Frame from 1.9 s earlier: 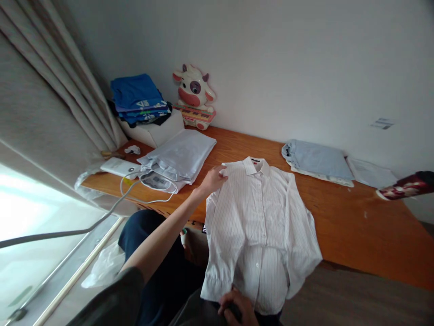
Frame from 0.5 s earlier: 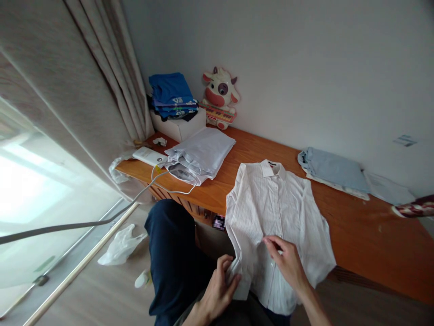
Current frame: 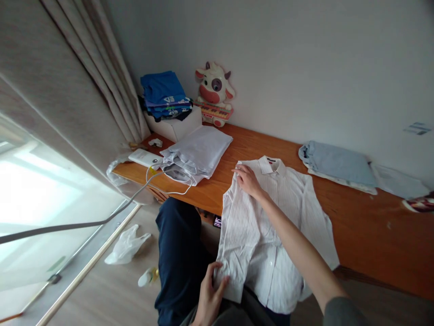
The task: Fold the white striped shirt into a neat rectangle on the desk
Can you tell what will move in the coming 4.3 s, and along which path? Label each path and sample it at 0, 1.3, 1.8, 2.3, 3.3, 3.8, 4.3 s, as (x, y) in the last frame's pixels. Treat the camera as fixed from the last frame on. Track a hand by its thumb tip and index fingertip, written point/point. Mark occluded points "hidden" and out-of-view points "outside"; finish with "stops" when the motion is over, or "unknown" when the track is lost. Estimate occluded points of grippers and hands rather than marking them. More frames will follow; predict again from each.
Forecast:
white striped shirt: (273, 231) (272, 225) (275, 225) (280, 229) (283, 233) stops
left hand: (227, 277)/(222, 268) (221, 282)/(215, 290) (231, 288)/(224, 271) unknown
right hand: (239, 176)/(232, 172) (235, 173)/(233, 164) (231, 197)/(234, 180) (229, 190)/(229, 183) (271, 190)/(266, 182) (266, 174)/(259, 168) (268, 176)/(265, 168)

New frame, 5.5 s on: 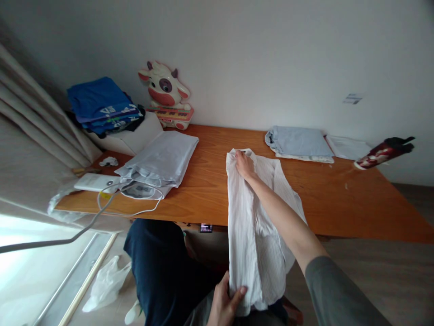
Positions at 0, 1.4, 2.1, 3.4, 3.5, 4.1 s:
left hand: (246, 287)/(242, 274) (238, 282)/(236, 295) (229, 263)/(229, 267) (266, 180)/(267, 184) (263, 181)/(265, 185) (272, 178)/(267, 175)
right hand: (240, 159)/(235, 155) (222, 150)/(228, 155) (312, 247)/(314, 244) unknown

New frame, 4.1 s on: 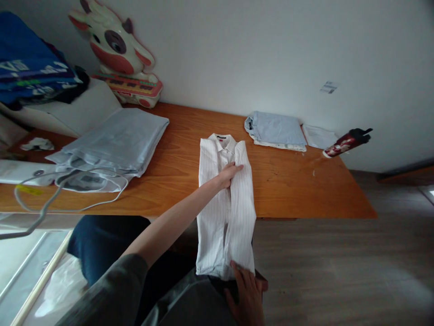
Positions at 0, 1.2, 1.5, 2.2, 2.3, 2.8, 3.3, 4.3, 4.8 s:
left hand: (246, 166)/(243, 163) (251, 274)/(249, 266) (255, 282)/(254, 268) (249, 277)/(251, 269) (248, 274)/(249, 269) (238, 273)/(239, 282) (236, 273)/(231, 284) (233, 273)/(232, 281) (234, 276)/(234, 288)
right hand: (233, 287)/(233, 265) (262, 241)/(264, 231) (257, 253)/(258, 243) (254, 270)/(249, 265) (254, 272)/(247, 269) (247, 274)/(245, 260) (238, 188)/(234, 179) (232, 182)/(228, 184) (231, 181)/(226, 184)

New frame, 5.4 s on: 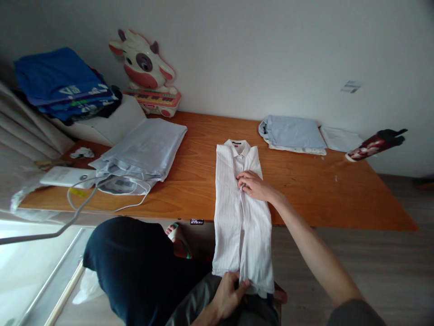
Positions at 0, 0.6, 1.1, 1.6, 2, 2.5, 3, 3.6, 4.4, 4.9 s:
left hand: (251, 279)/(248, 293) (259, 266)/(262, 254) (252, 272)/(249, 285) (251, 270)/(243, 287) (247, 276)/(243, 292) (223, 243)/(224, 246) (226, 257)/(223, 262) (226, 271)/(221, 275) (224, 262)/(226, 264) (229, 273)/(225, 267)
right hand: (244, 187)/(241, 189) (257, 185)/(253, 184) (246, 187)/(243, 189) (244, 188)/(240, 189) (242, 194)/(241, 179) (233, 202)/(234, 183) (246, 188)/(239, 176) (238, 193)/(234, 179) (269, 272)/(269, 276) (267, 279)/(261, 274)

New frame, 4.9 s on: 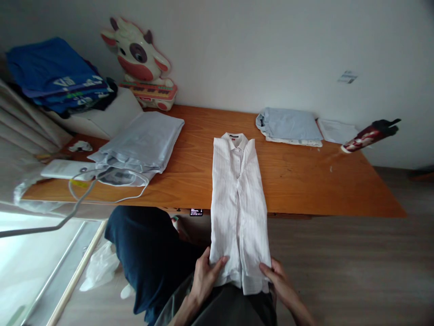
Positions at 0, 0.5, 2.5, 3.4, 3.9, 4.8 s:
white striped shirt: (239, 208) (238, 209) (240, 191) (235, 193) stops
left hand: (226, 257)/(222, 252) (205, 265)/(209, 245) (235, 256)/(243, 237) (252, 244)/(266, 233) (262, 248)/(277, 227) (229, 254)/(245, 227)
right hand: (261, 261)/(256, 258) (272, 278)/(261, 262) (292, 229)/(275, 221) (245, 156)/(247, 151) (242, 156)/(244, 144) unknown

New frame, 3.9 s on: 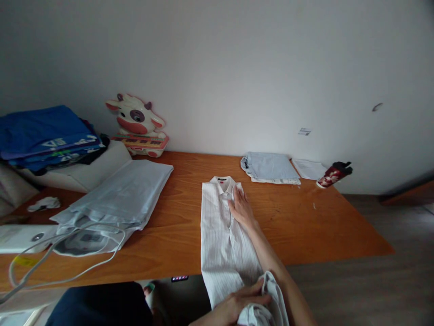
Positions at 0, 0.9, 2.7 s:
white striped shirt: (229, 252) (229, 256) (228, 221)
left hand: outside/(277, 300) outside/(241, 309) (209, 207)/(204, 198)

